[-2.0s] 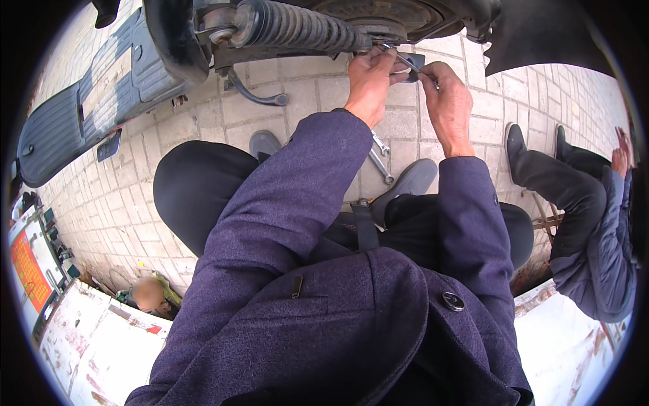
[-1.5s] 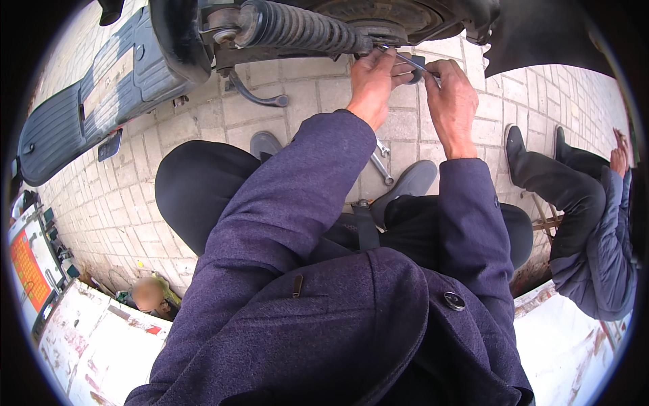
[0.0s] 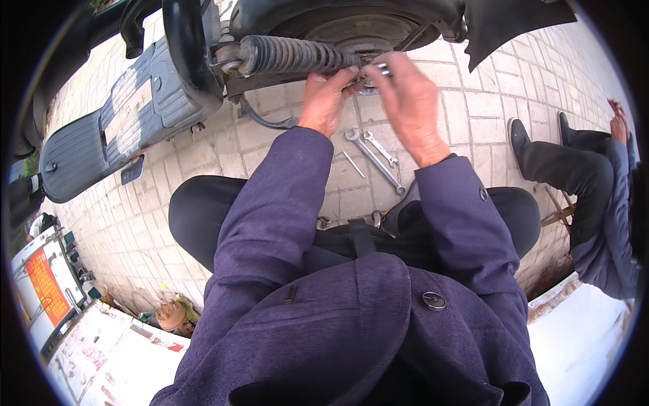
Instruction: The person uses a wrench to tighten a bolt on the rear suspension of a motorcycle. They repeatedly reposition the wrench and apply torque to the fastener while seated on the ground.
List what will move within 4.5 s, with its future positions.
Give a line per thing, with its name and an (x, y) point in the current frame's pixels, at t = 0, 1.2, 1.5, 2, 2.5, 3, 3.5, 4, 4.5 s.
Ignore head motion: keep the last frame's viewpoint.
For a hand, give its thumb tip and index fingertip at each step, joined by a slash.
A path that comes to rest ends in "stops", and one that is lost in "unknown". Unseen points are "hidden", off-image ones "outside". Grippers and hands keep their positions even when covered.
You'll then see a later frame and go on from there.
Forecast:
small silver wrench: (377, 68) (402, 66) (402, 61) (391, 56) (393, 52) (401, 55) hidden hidden hidden
left hand: (355, 69)/(351, 58) (376, 64)/(383, 64) (374, 63)/(383, 63) (366, 64)/(375, 63) (366, 64)/(376, 62) (367, 62)/(376, 62) (357, 65)/(366, 61) (364, 64)/(375, 59) (362, 69)/(373, 64)
right hand: (374, 70)/(382, 65) (431, 67)/(423, 67) (421, 57)/(418, 58) (406, 51)/(406, 48) (404, 45)/(404, 43) (414, 46)/(412, 46) (377, 57)/(382, 52) (343, 75)/(343, 62) (348, 82)/(348, 65)

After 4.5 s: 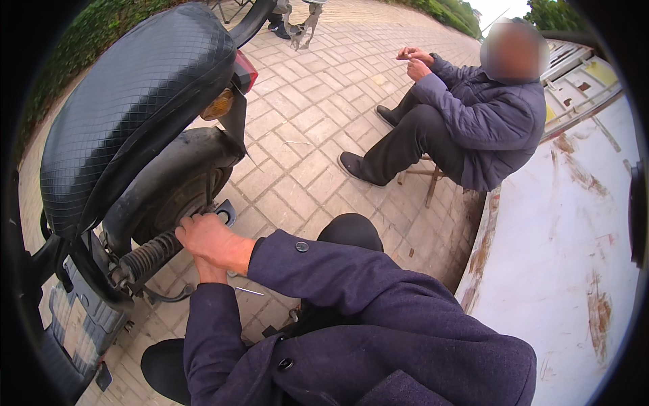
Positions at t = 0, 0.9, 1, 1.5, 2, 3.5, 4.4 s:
right hand: (196, 244)/(188, 233) (237, 202)/(237, 198) (237, 202)/(237, 198) (237, 206)/(237, 201) (233, 203)/(232, 198) (238, 208)/(239, 204) (232, 205)/(232, 200)

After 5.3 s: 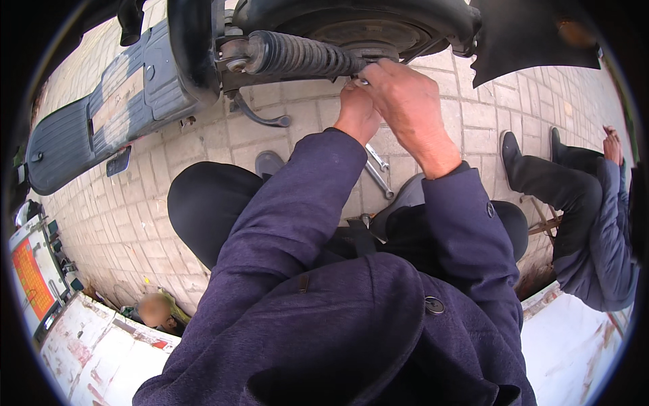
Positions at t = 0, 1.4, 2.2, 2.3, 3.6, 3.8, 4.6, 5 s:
small silver wrench: (363, 80) (405, 74) (384, 80) (391, 78) (367, 74) (377, 75) (406, 79) (405, 78)
right hand: (372, 87)/(372, 79) (417, 80)/(419, 75) (389, 85)/(394, 83) (401, 84)/(405, 83) (369, 79)/(376, 73) (344, 85)/(346, 82) (422, 87)/(422, 82) (417, 87)/(419, 82)

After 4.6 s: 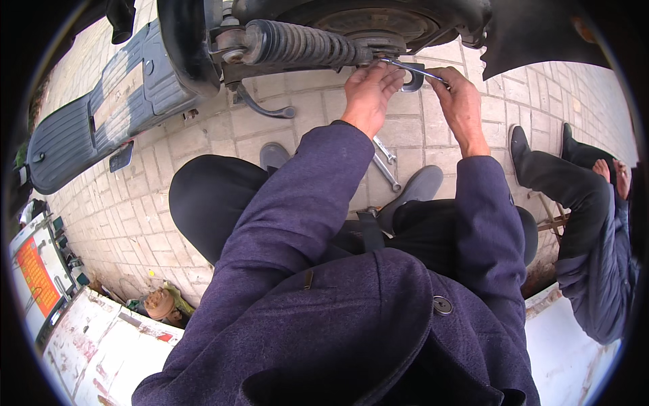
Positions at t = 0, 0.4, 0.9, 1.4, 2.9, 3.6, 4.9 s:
small silver wrench: (414, 70) (413, 69) (367, 63) (360, 71) hidden (419, 72) (403, 64)
left hand: (382, 62)/(385, 61) (383, 60)/(386, 61) (382, 66)/(387, 63) (380, 66)/(388, 62) (375, 68)/(387, 66) (383, 61)/(389, 61) (353, 55)/(343, 45)
right hand: (430, 79)/(431, 73) (426, 78)/(427, 74) (369, 68)/(373, 58) (365, 77)/(370, 71) (352, 85)/(349, 77) (434, 82)/(437, 80) (411, 69)/(419, 71)

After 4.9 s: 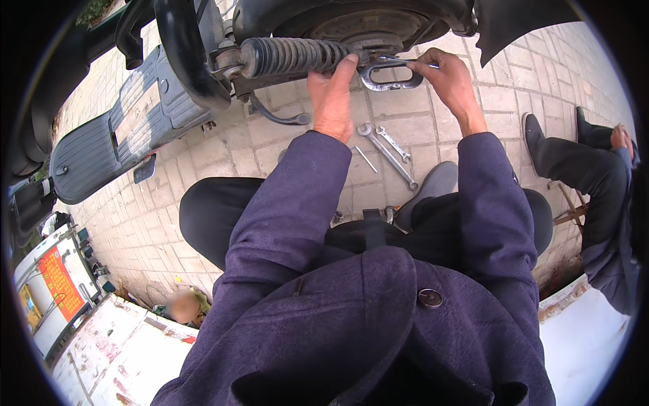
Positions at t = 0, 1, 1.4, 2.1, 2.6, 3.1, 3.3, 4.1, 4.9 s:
small silver wrench: (402, 62) (420, 70) (417, 71) (406, 64) (405, 61) (408, 60) (409, 56) hidden (410, 61)
left hand: (350, 58)/(340, 50) (308, 36)/(299, 33) (280, 34)/(265, 31) (284, 34)/(272, 28) (284, 35)/(270, 28) (278, 33)/(271, 29) (279, 35)/(277, 31) (284, 35)/(273, 31) (289, 36)/(283, 34)
right hand: (410, 65)/(419, 66) (423, 71)/(429, 73) (427, 69)/(429, 69) (421, 71)/(420, 68) (416, 68)/(413, 71) (417, 61)/(414, 61) (418, 55)/(417, 53) (371, 64)/(376, 62) (437, 60)/(427, 61)

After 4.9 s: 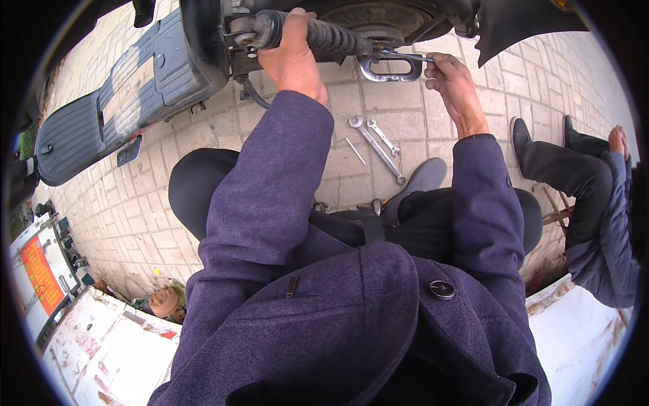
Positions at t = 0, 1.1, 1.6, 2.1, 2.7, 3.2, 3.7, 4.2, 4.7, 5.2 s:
small silver wrench: (410, 56) (405, 56) (405, 57) (404, 43) (417, 53) (406, 56) (404, 58) (403, 66) (408, 62) (408, 61)
right hand: (436, 57)/(425, 57) (431, 59)/(422, 57) (432, 58)/(422, 56) (413, 36)/(417, 32) (441, 48)/(432, 49) (436, 59)/(425, 58) (431, 61)/(420, 59) (425, 74)/(415, 71) (430, 71)/(422, 66) (431, 69)/(421, 66)

